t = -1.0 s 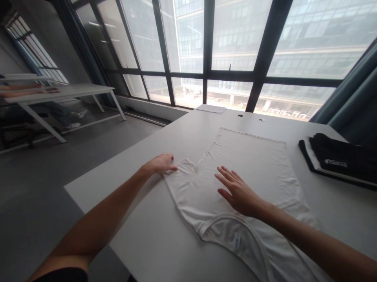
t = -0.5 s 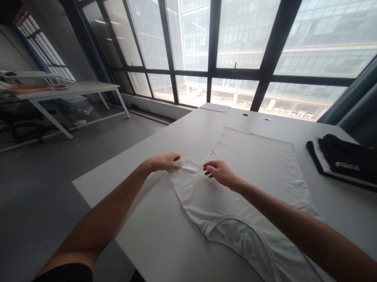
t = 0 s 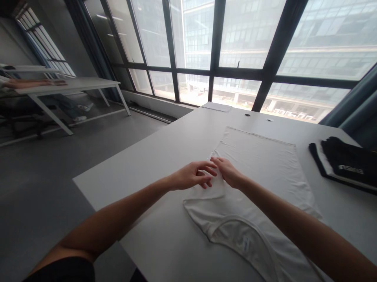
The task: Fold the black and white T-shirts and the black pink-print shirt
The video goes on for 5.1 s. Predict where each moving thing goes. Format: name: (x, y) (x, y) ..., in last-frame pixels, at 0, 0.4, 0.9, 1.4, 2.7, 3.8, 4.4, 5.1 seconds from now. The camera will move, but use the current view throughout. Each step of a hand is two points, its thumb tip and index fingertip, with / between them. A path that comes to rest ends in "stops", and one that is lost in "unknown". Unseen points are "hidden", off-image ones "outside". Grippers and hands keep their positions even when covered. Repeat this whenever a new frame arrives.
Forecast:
left hand: (212, 177)/(216, 166) (200, 163)/(203, 164) (207, 166)/(210, 163) (210, 178)/(218, 170) (213, 175)/(219, 168) (230, 180)/(234, 169) (230, 180)/(235, 170) (231, 192)/(241, 179)
right hand: (210, 158)/(208, 162) (214, 169)/(211, 157) (213, 174)/(211, 167) (220, 197)/(219, 198) (217, 182)/(212, 167) (285, 211)/(285, 193) (296, 206)/(297, 191) (281, 214)/(279, 196)

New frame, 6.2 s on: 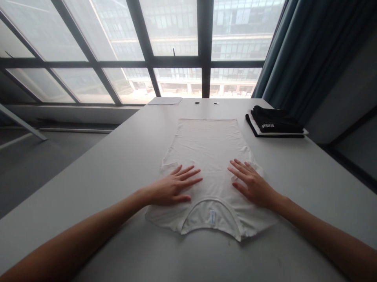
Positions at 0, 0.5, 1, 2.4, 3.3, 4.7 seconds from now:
white T-shirt: (210, 164) (211, 164) (212, 161) (210, 150) (210, 148) (210, 146)
left hand: (192, 200)/(204, 180) (174, 235)/(188, 222) (173, 203)/(177, 205) (176, 152)/(172, 155) (180, 143)/(178, 145) (186, 140)/(185, 140)
right hand: (234, 184)/(226, 170) (253, 237)/(237, 217) (258, 209)/(251, 210) (245, 151)/(246, 156) (242, 146)/(242, 148) (233, 140)/(234, 141)

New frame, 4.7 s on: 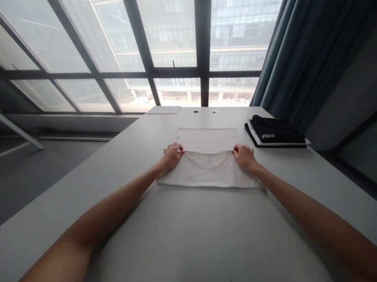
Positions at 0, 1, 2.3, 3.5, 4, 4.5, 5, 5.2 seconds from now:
left hand: (184, 152)/(183, 152) (182, 165)/(178, 155) (185, 152)/(182, 153) (189, 157)/(187, 149) (174, 180)/(180, 176) (171, 178)/(174, 179) (188, 151)/(186, 152) (189, 151)/(189, 150)
right hand: (233, 151)/(233, 153) (239, 163)/(239, 154) (232, 153)/(234, 155) (235, 159)/(236, 152) (246, 178)/(243, 177) (249, 178)/(247, 179) (228, 151)/(229, 152) (228, 150)/(228, 150)

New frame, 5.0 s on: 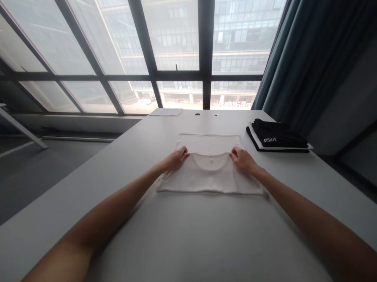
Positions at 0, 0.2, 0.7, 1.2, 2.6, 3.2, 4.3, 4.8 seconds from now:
white T-shirt: (210, 164) (210, 162) (210, 162) (210, 181) (212, 197) (209, 167) (210, 166) (211, 169)
left hand: (189, 154)/(188, 155) (191, 154)/(190, 153) (188, 156)/(186, 156) (166, 228)/(165, 232) (146, 215)/(155, 213) (184, 155)/(179, 159) (164, 176)/(164, 170) (159, 186)/(160, 178)
right hand: (230, 155)/(231, 156) (230, 154)/(230, 154) (232, 159)/(231, 157) (255, 238)/(248, 238) (295, 229)/(284, 225) (234, 158)/(241, 160) (260, 176)/(260, 179) (268, 185)/(268, 179)

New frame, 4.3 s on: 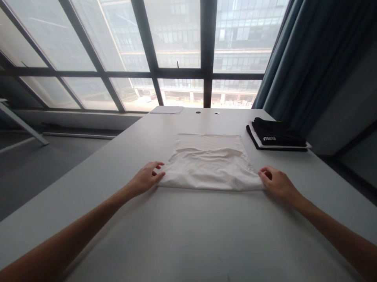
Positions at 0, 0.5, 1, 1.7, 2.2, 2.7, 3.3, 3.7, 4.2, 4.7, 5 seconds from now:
left hand: (165, 172)/(165, 166) (161, 181)/(161, 173) (166, 184)/(170, 177) (177, 195)/(184, 176) (161, 193)/(171, 189) (165, 187)/(167, 186) (161, 184)/(156, 187) (163, 182)/(161, 179) (157, 190)/(157, 187) (167, 176)/(172, 173) (198, 174)/(198, 162)
right hand: (258, 172)/(259, 175) (265, 181)/(266, 176) (260, 185)/(255, 179) (244, 198)/(238, 178) (257, 198)/(247, 192) (258, 199)/(254, 197) (265, 186)/(267, 191) (264, 185)/(265, 182) (269, 190)/(270, 186) (258, 178)/(254, 176) (229, 180)/(231, 167)

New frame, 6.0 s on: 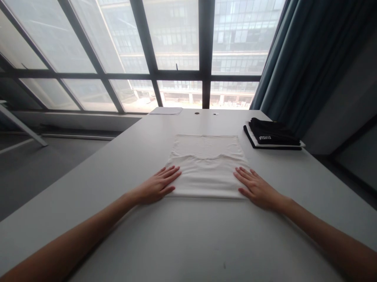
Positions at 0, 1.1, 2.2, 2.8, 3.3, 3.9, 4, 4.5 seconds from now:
white T-shirt: (208, 166) (210, 174) (209, 156) (209, 159) stops
left hand: (175, 189)/(182, 173) (153, 180)/(156, 171) (179, 140)/(177, 143) (170, 143)/(171, 145) (177, 144)/(175, 145) (209, 161)/(207, 151) (202, 159)/(198, 150) (209, 151)/(207, 142)
right hand: (239, 189)/(233, 173) (282, 183)/(279, 181) (242, 136)/(240, 136) (249, 137)/(247, 136) unknown

